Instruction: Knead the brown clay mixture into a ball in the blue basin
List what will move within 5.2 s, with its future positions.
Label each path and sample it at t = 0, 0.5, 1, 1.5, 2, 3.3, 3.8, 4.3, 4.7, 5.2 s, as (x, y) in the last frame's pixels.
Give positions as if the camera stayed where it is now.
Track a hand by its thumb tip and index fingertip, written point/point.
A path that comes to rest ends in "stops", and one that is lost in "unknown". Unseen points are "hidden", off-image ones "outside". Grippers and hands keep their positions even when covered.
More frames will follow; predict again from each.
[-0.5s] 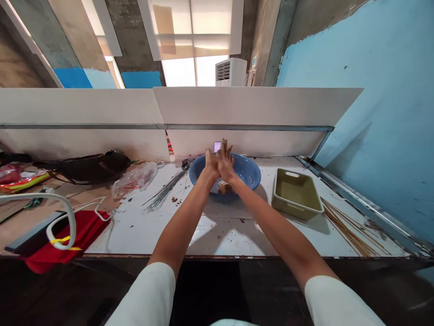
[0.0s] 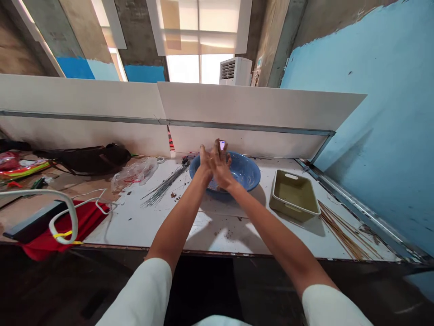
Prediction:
brown clay lump: hidden hidden (228, 185) (225, 186) (224, 179) (225, 171) (238, 165) (241, 172) (259, 188) (236, 217)
right hand: (212, 152)/(216, 136) (214, 156)/(214, 153) (221, 184)/(232, 189) (227, 185)/(230, 187) (224, 178)/(223, 178) (230, 157)/(226, 160) (233, 157)/(232, 162) (234, 162)/(236, 168) (260, 174)/(259, 186) (233, 219)/(233, 217)

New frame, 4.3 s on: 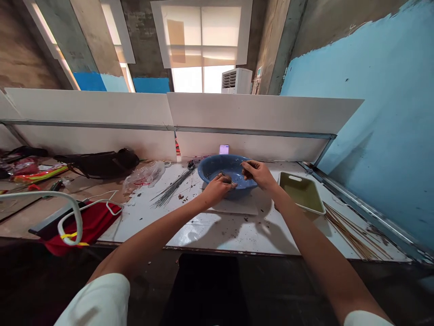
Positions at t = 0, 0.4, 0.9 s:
brown clay lump: (247, 172) (264, 187) (242, 217)
left hand: (230, 188)/(237, 186) (225, 182)/(234, 177) (220, 179)/(229, 173)
right hand: (240, 163)/(242, 169) (265, 174)/(264, 185) (240, 219)/(239, 218)

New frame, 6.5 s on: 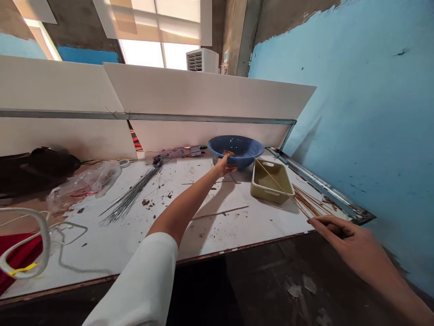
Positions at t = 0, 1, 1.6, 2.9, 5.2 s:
brown clay lump: hidden (209, 187) (209, 188) (200, 189) (209, 193)
thin bamboo stick: (284, 188) (220, 170) (213, 171) (206, 175) (206, 175)
left hand: (232, 156)/(232, 157) (213, 192)/(213, 186) (211, 190)/(210, 190) (202, 192)/(201, 178) unknown
right hand: (311, 222)/(311, 224) (226, 179)/(226, 183) (224, 177)/(223, 180) (202, 190)/(213, 184) (215, 168)/(200, 154)

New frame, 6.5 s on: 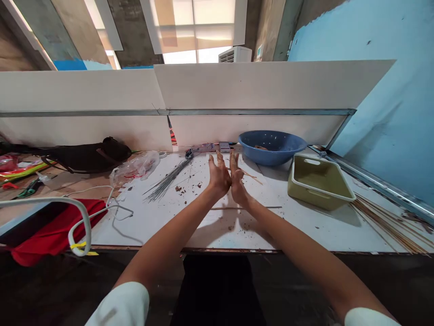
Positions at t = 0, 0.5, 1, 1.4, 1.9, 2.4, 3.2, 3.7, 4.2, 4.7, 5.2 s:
brown clay lump: (230, 182) (232, 184) (245, 185) (226, 183) (211, 179) (204, 172) (200, 172) (205, 175) (211, 179) (212, 181) (215, 186)
thin bamboo stick: (236, 165) (236, 165) (236, 165) (236, 165) (238, 167) (240, 159) (232, 170) (231, 173) (229, 178) (229, 178) (234, 185)
right hand: (236, 168)/(224, 150) (239, 162)/(233, 146) (259, 154)/(257, 133) (247, 164)/(247, 165) (250, 174)/(251, 176) (257, 166)/(256, 168) (255, 172)/(255, 174) (255, 173)/(253, 175) (249, 177)/(247, 179) (247, 172)/(246, 176) (244, 170)/(244, 171)

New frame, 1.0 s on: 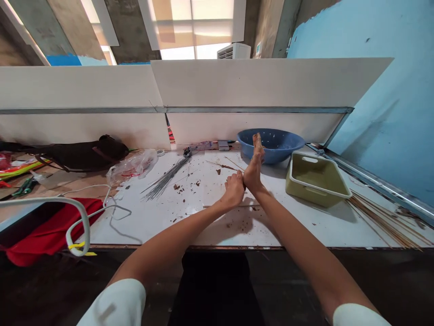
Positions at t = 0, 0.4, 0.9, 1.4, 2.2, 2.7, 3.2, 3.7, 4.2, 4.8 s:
brown clay lump: (243, 183) (225, 181) (209, 177) (202, 170) (198, 170) (203, 173) (209, 177) (210, 180) (214, 185) (216, 186)
thin bamboo stick: (234, 164) (234, 164) (236, 165) (237, 157) (230, 168) (229, 171) (227, 176) (227, 176) (232, 183) (235, 187)
left hand: (244, 172)/(248, 180) (236, 162)/(226, 175) (222, 181)/(214, 174) (211, 171)/(209, 168) (208, 170)/(206, 168) (212, 175)/(208, 175) (217, 182)/(215, 180) (217, 183)/(215, 182) (220, 187)/(219, 186) (222, 189)/(223, 187)
right hand: (257, 152)/(256, 131) (246, 162)/(246, 163) (249, 172)/(249, 174) (255, 164)/(255, 167) (253, 170)/(253, 172) (253, 171)/(252, 173) (247, 175)/(245, 177) (246, 170)/(244, 174) (242, 168)/(243, 170) (261, 154)/(248, 156)

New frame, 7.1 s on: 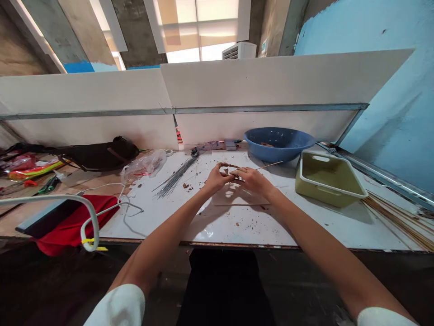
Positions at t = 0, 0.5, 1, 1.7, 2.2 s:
thin bamboo stick: (261, 168) (261, 177) (254, 174) (244, 173) (239, 173)
left hand: (238, 177)/(230, 168) (216, 158)/(233, 160) (220, 159)/(239, 153) (223, 162)/(246, 160) (220, 159)/(225, 164)
right hand: (231, 182)/(228, 177) (235, 166)/(230, 162) (233, 162)/(226, 149) (234, 175)/(228, 156) (233, 175)/(228, 172)

